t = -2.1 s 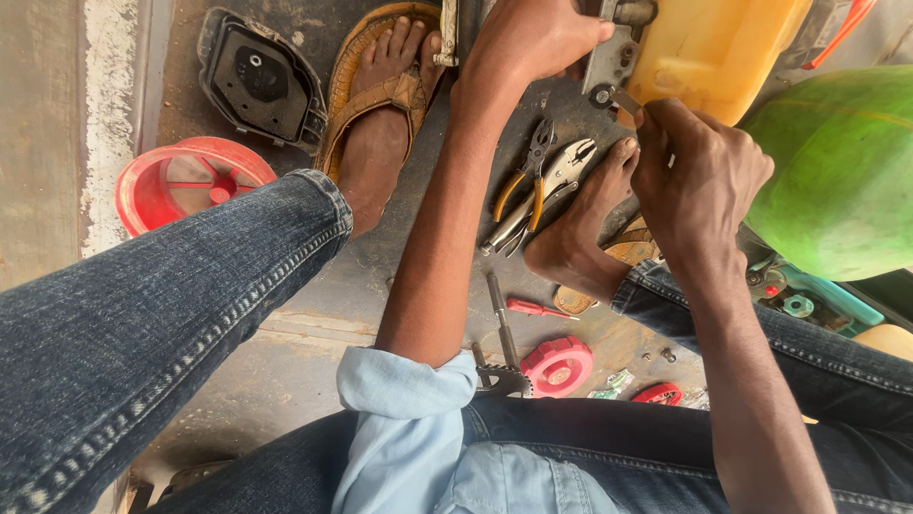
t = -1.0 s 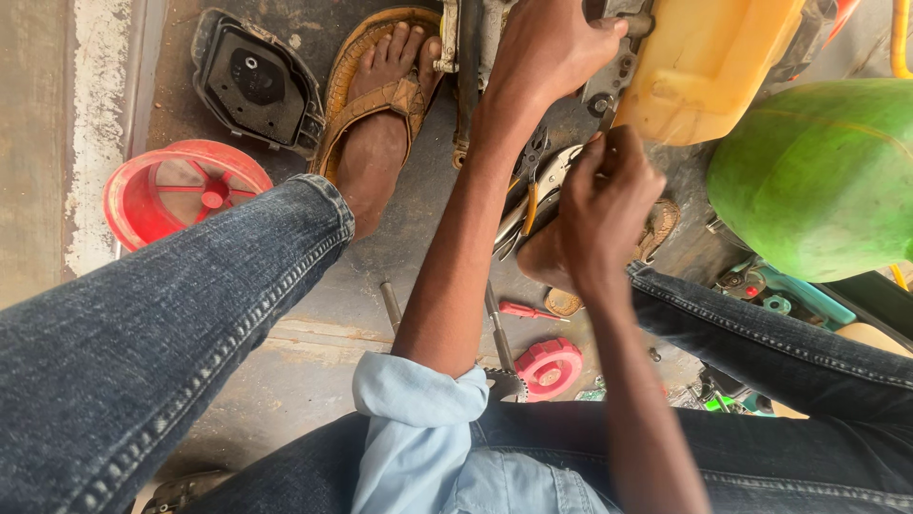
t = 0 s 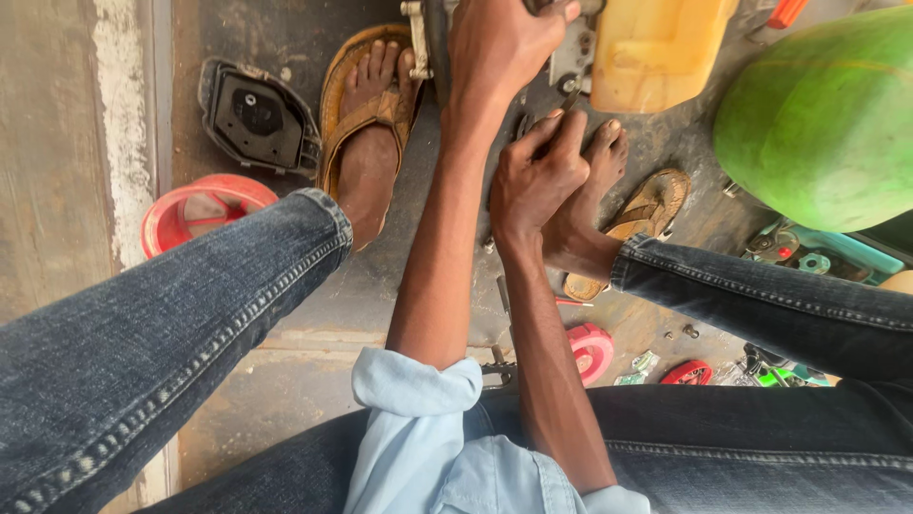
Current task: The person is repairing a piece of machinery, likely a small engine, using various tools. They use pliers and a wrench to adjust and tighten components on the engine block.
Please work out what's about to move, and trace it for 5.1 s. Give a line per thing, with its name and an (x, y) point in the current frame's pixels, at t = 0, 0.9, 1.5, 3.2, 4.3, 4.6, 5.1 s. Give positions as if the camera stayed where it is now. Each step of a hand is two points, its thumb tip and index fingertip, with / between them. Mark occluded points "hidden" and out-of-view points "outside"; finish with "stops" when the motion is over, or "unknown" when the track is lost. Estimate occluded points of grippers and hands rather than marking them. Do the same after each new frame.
purple-handled utility knife: (569, 103) (574, 96) (573, 97) hidden (599, 145) (592, 155) (580, 172)
left hand: outside (593, 71)/outside (586, 70)/outside (602, 50)/(556, 12) (588, 114)/(609, 87) (591, 109)/(612, 81) (598, 108)/(620, 80)
right hand: (559, 99)/(550, 123) (562, 104)/(541, 120) (553, 60)/(546, 79) (547, 151)/(551, 164) (614, 146)/(594, 136) (637, 96)/(616, 139) (624, 78)/(618, 88)

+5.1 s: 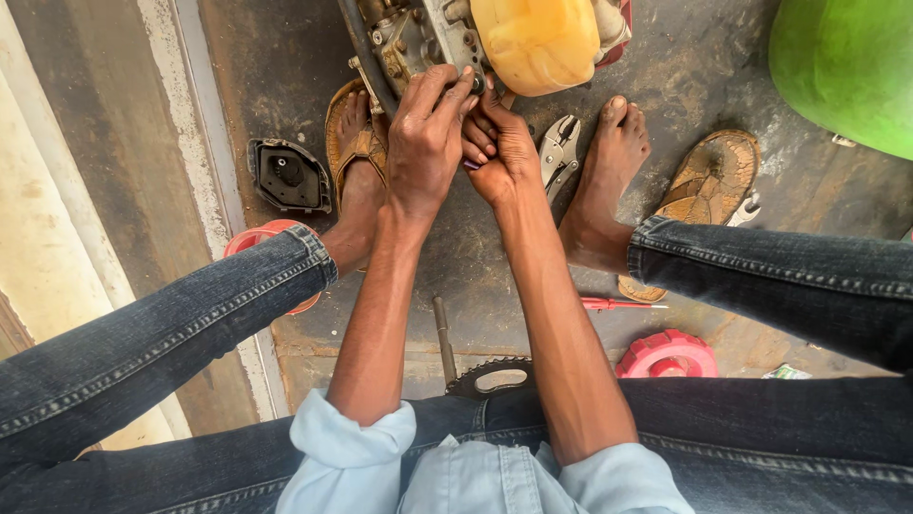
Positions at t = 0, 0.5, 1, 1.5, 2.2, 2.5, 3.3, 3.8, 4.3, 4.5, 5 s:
purple-handled utility knife: (472, 163) (468, 165) (482, 115) (457, 103) (465, 100) (467, 100) (460, 95) (462, 109) (455, 105) (461, 115) (453, 119)
left hand: (467, 95)/(471, 62) (469, 95)/(459, 71) (460, 80)/(438, 63) (452, 79)/(444, 64) (452, 78)/(444, 65) (456, 78)/(450, 67) (449, 78)/(434, 77) (442, 75)/(421, 65) (445, 75)/(430, 79) stops
right hand: (483, 57)/(480, 70) (481, 58)/(480, 96) (481, 147)/(493, 141) (459, 132)/(473, 135) (464, 127)/(474, 134) (463, 127)/(476, 136) (459, 140)/(474, 125) (451, 145)/(474, 136) (444, 148)/(464, 126) (454, 163)/(471, 143) (441, 156)/(462, 137)

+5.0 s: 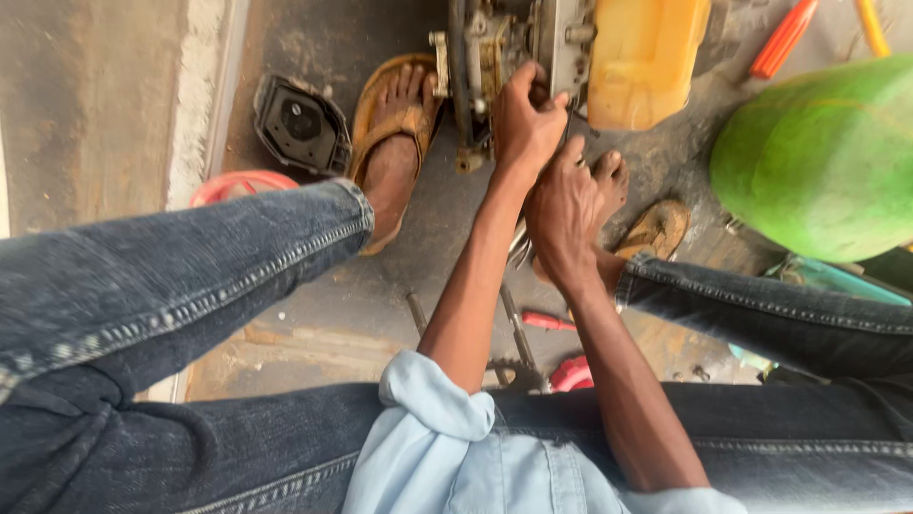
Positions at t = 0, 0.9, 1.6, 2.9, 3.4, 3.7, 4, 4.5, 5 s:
purple-handled utility knife: (568, 126) (575, 111) hidden (565, 155) (611, 147) (652, 185) (661, 197) (644, 186) (627, 182)
left hand: (565, 89)/(553, 84) (567, 91)/(562, 84) (567, 85)/(557, 85) (564, 89)/(554, 84) (581, 108)/(573, 92) (574, 109)/(572, 101) (581, 109)/(574, 102) (587, 110)/(576, 103) (595, 110)/(586, 103)
right hand: (542, 154)/(569, 143) (554, 145)/(579, 132) (540, 151)/(566, 135) (548, 191)/(574, 180) (601, 175)/(608, 181) (644, 212)/(646, 193) (654, 219)/(647, 233) (641, 211)/(635, 225) (625, 207)/(618, 221)

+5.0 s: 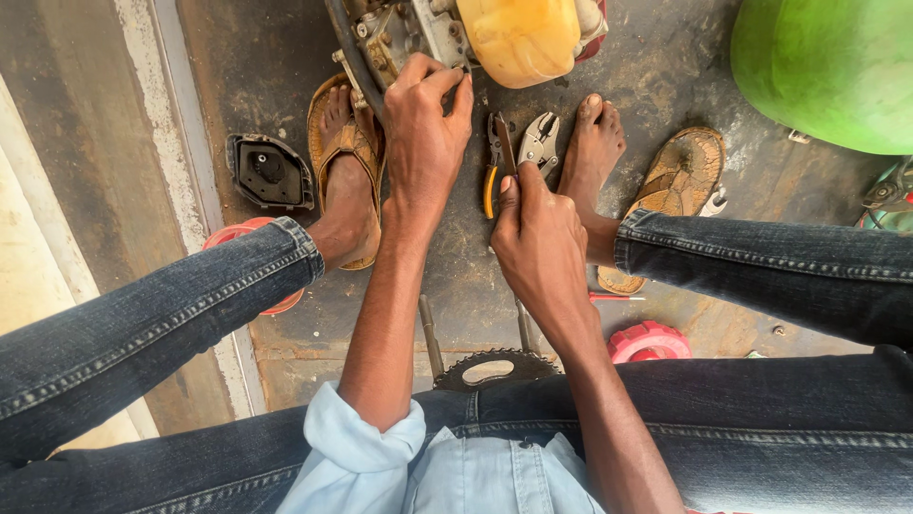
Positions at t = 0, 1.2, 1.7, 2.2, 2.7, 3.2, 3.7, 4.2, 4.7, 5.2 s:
purple-handled utility knife: (506, 150) (512, 133) (509, 123) (506, 97) (454, 38) outside (754, 54) (744, 82) (669, 75) (659, 75)
left hand: (468, 79)/(460, 75) (465, 81)/(457, 72) (464, 80)/(462, 72) (451, 68)/(444, 55) (410, 62)/(419, 65) (459, 55)/(450, 60) (447, 76)/(454, 51) (461, 94)/(457, 74) (459, 85)/(455, 68) (457, 90)/(453, 83)
right hand: (507, 179)/(516, 193) (518, 155)/(518, 151) (517, 144)/(522, 133) (523, 106)/(526, 108) (469, 29)/(460, 24) outside (776, 45)/(787, 44) (762, 78)/(759, 60) (688, 72)/(695, 48) (676, 71)/(684, 45)

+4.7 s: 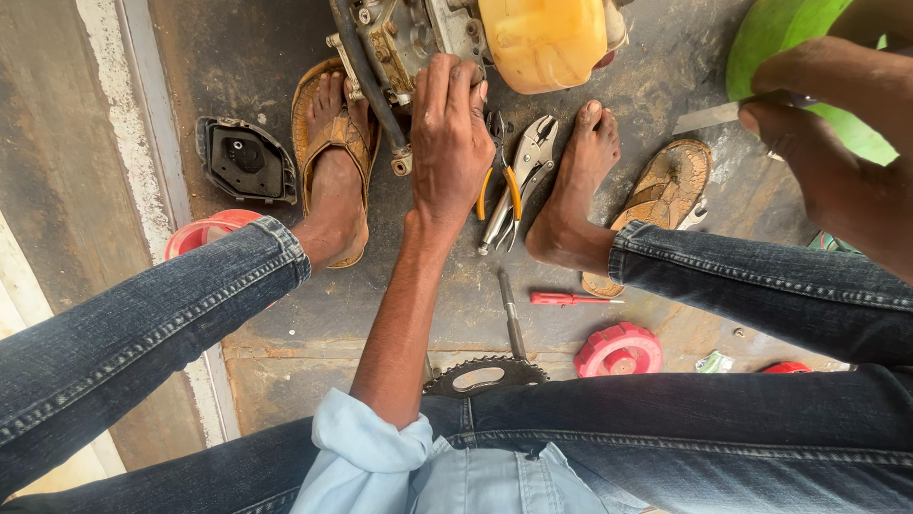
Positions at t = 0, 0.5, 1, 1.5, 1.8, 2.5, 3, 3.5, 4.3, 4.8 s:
purple-handled utility knife: (725, 114) (721, 116) (609, 96) (526, 82) (480, 62) (481, 63) (481, 63) (476, 68) (485, 77) (491, 82)
left hand: (478, 89)/(476, 71) (475, 93)/(472, 86) (405, 76)/(405, 71) (470, 66)/(448, 50) (479, 58)/(461, 41) (479, 56)/(462, 42) (483, 56)/(443, 17) (478, 50)/(460, 33) (483, 39)/outside unknown
right hand: (746, 114)/(757, 90) (739, 114)/(753, 89) (672, 118)/(691, 108) (540, 76)/(560, 71) (511, 63)/(512, 61) (515, 53)/(519, 56) (520, 56)/(496, 42) (514, 55)/(495, 48) (533, 71)/(529, 80) (529, 79)/(528, 89)

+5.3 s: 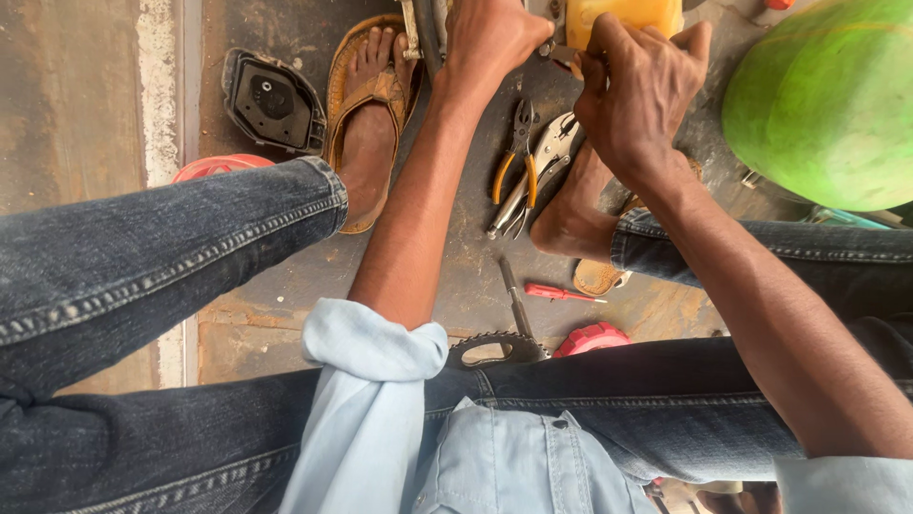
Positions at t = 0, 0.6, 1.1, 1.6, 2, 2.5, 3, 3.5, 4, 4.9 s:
purple-handled utility knife: (566, 56) (565, 63) (517, 153) (486, 213) (485, 180) stops
silver locking pliers: (539, 168) (539, 168) (539, 168) (547, 159) (535, 169) (545, 166) (553, 251) (734, 75) (672, 36) (581, 10)
left hand: (549, 13)/outside (563, 13)/outside (553, 24)/outside (563, 21)/(515, 0) (561, 19)/outside (560, 18)/(509, 0) (545, 8)/outside (645, 78)/(699, 44) (628, 116)/(656, 53) (558, 4)/outside
right hand: (599, 53)/(600, 59) (587, 46)/(595, 59) (508, 196)/(500, 174) (497, 208)/(549, 176) (517, 189)/(568, 159) (490, 190)/(572, 160) (552, 271)/(539, 246) (741, 163)/(700, 88) (726, 95)/(738, 51) outside

